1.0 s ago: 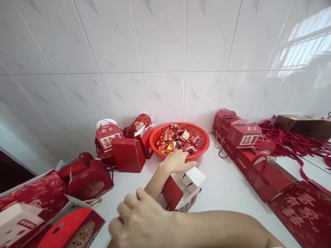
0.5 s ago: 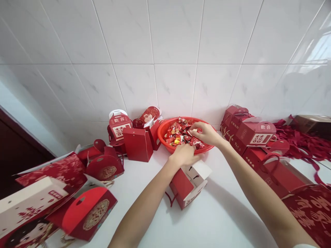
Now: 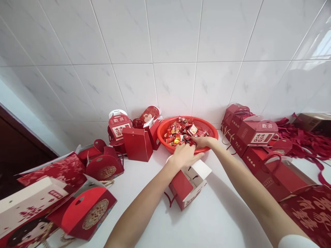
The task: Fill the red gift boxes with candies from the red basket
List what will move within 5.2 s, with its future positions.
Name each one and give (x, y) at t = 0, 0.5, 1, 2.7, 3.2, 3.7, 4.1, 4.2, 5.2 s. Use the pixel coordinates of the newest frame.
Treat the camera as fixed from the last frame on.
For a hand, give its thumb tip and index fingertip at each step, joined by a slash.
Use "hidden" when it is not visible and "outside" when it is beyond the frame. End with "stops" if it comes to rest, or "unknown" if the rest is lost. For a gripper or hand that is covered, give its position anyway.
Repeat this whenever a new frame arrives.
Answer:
left hand: (203, 153)/(193, 152) (195, 153)/(190, 146) (195, 150)/(189, 146) (185, 144)/(184, 145) (183, 153)/(188, 147) unknown
right hand: (194, 152)/(188, 139) (193, 149)/(187, 140) (191, 146)/(185, 140) (196, 131)/(192, 124) (196, 132)/(193, 126) (195, 133)/(193, 127) (196, 131)/(194, 125) (197, 129)/(195, 123) (196, 127)/(194, 122)

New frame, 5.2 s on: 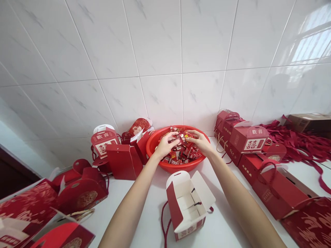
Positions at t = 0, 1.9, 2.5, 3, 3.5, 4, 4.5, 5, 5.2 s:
handful of wrapped candies: (185, 138) (187, 139) (187, 139) (188, 138) (188, 139) (188, 138) (189, 136) (192, 135) (195, 131)
right hand: (186, 138)/(185, 133) (185, 139)/(186, 132) (186, 140)/(186, 133) (186, 140)/(187, 132) (186, 140)/(187, 132) (187, 139)/(187, 131) (188, 136)/(190, 130) (190, 136)/(192, 129) (194, 132)/(197, 127)

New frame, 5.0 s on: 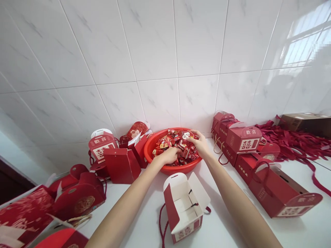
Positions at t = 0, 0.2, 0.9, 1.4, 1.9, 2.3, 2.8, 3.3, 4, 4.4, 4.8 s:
handful of wrapped candies: (189, 137) (192, 134) (196, 131) (193, 132) (187, 132) (184, 155) (193, 181) (182, 201) (178, 204) hidden hidden
left hand: (175, 156)/(185, 157) (177, 154)/(186, 151) (182, 151)/(186, 147) (178, 134)/(179, 131) (182, 133)/(180, 128) (173, 158)/(175, 151) (176, 182)/(176, 185) (162, 191)/(164, 194) (167, 200)/(176, 178) (169, 198)/(168, 190) (180, 212)/(171, 201)
right hand: (187, 138)/(189, 131) (190, 134)/(193, 129) (194, 132)/(198, 128) (192, 132)/(198, 128) (188, 134)/(192, 129) (184, 152)/(183, 141) (188, 168)/(185, 165) (178, 190)/(171, 186) (185, 208)/(192, 201) (184, 217)/(188, 197) (187, 214)/(181, 186)

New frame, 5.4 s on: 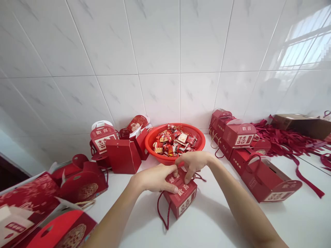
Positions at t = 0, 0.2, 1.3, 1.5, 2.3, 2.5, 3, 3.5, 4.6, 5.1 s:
red gift box with cord handles: (180, 194) (180, 195) (190, 183) (190, 179) (265, 137) (262, 138) (258, 141) (253, 145) (256, 148) (256, 148)
red gift box with oval window: (123, 156) (123, 156) (123, 156) (123, 156) (123, 156) (123, 156) (123, 156) (123, 156) (125, 159) (134, 164)
left hand: (179, 193)/(176, 183) (178, 193)/(178, 179) (187, 168)/(188, 143) (184, 161)/(185, 139) (181, 156)/(182, 158) (180, 156)/(181, 158) (179, 157)/(181, 158) (179, 157)/(181, 158) (128, 138)/(126, 140) (132, 147)/(135, 142)
right hand: (185, 192)/(177, 176) (183, 180)/(178, 167) (187, 157)/(191, 160) (190, 151)/(192, 155) (275, 106)/(279, 108) (276, 111)/(279, 112) (270, 118)/(272, 120) (257, 123)/(259, 125) (184, 143)/(182, 138) (179, 141)/(178, 140)

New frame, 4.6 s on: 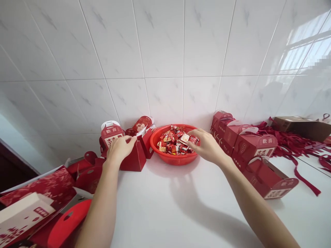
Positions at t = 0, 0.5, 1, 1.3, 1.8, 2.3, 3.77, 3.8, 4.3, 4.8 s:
red gift box with oval window: (133, 156) (142, 159) (184, 181) (185, 184) stops
left hand: (135, 136)/(133, 138) (141, 143)/(143, 140) (180, 153)/(183, 150) (178, 149)/(177, 153) (173, 158)/(176, 156) (178, 140)/(178, 139) (181, 156)/(181, 153) (183, 154)/(183, 152) (175, 133)/(174, 136) (177, 132)/(175, 134)
right hand: (188, 141)/(186, 137) (182, 139)/(182, 139) (187, 153)/(186, 149) (188, 156)/(185, 151) (181, 137)/(190, 139) (183, 139)/(186, 137) (187, 130)/(189, 131) stops

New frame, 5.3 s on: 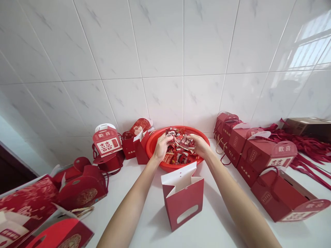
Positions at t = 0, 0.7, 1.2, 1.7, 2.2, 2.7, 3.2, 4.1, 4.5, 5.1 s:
red gift box with oval window: (184, 200) (184, 200) (184, 200) (184, 200) (182, 195) (183, 189) stops
handful of wrapped candies with a flat packet: (187, 143) (188, 142) (189, 140) (195, 137) (194, 144) (184, 156) (182, 147) (178, 160) (177, 164) (174, 170)
left hand: (173, 137)/(174, 140) (179, 140)/(178, 140) (182, 142)/(180, 141) (173, 135)/(174, 136) (176, 175)/(179, 177) (173, 176)/(178, 173) (174, 174)/(182, 162) (175, 170)/(184, 168) (174, 172)/(181, 172) (174, 172)/(183, 169)
right hand: (186, 138)/(186, 137) (186, 138)/(188, 136) (186, 137)/(186, 134) (192, 130)/(194, 127) (195, 144)/(192, 133) (181, 162)/(175, 154) (178, 149)/(177, 145) (177, 159)/(174, 159) (177, 161)/(174, 160) (181, 169)/(176, 175)

